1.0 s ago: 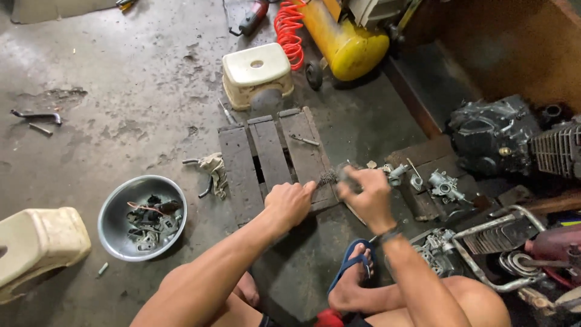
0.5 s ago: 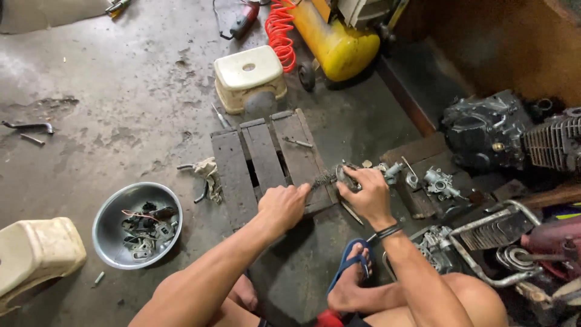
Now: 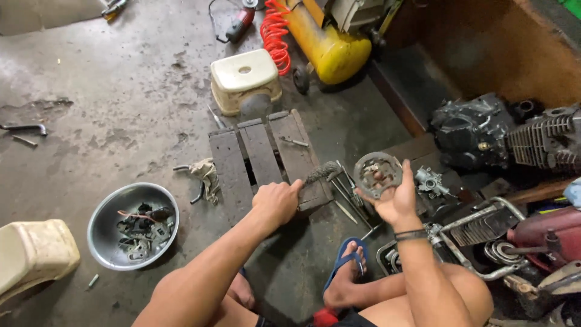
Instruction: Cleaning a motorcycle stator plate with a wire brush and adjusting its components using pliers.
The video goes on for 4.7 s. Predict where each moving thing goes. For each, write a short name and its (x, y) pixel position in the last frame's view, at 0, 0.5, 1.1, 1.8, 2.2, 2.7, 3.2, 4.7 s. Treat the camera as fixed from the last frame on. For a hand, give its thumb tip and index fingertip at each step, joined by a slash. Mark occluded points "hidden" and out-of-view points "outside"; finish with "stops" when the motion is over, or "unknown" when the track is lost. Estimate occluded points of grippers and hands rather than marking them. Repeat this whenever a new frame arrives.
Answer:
round gray metal stator plate: (378, 174) (360, 177) (324, 183) (327, 181) (335, 182) (343, 177) (327, 185) (350, 179)
right hand: (405, 156)/(382, 165) (367, 184)/(369, 173) (316, 193)/(322, 175) (323, 188)/(327, 174) (331, 191)/(333, 178) (338, 180)/(341, 169) (322, 193)/(325, 180) (344, 176)/(348, 169)

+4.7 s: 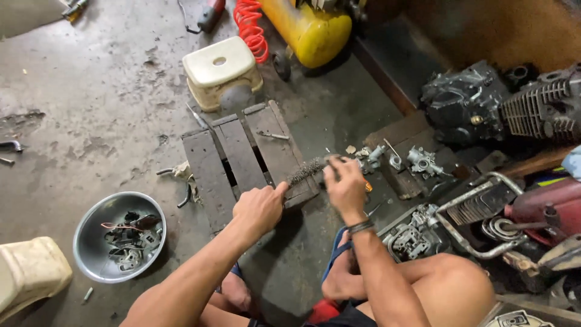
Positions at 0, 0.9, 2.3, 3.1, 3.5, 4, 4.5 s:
round gray metal stator plate: (333, 170) (308, 177) (315, 171) (349, 167) (346, 179) (341, 178) (340, 171)
left hand: (280, 201)/(277, 197) (274, 195)/(276, 193) (277, 194)/(277, 195) (277, 197)/(276, 194) (278, 196)/(277, 194) (277, 198)/(276, 195) (269, 193)/(276, 193)
right hand: (327, 167)/(330, 159) (299, 190)/(301, 177) (311, 179)/(311, 165) (345, 172)/(349, 161) (363, 179)/(351, 171) (365, 173)/(349, 166) (361, 170)/(343, 160)

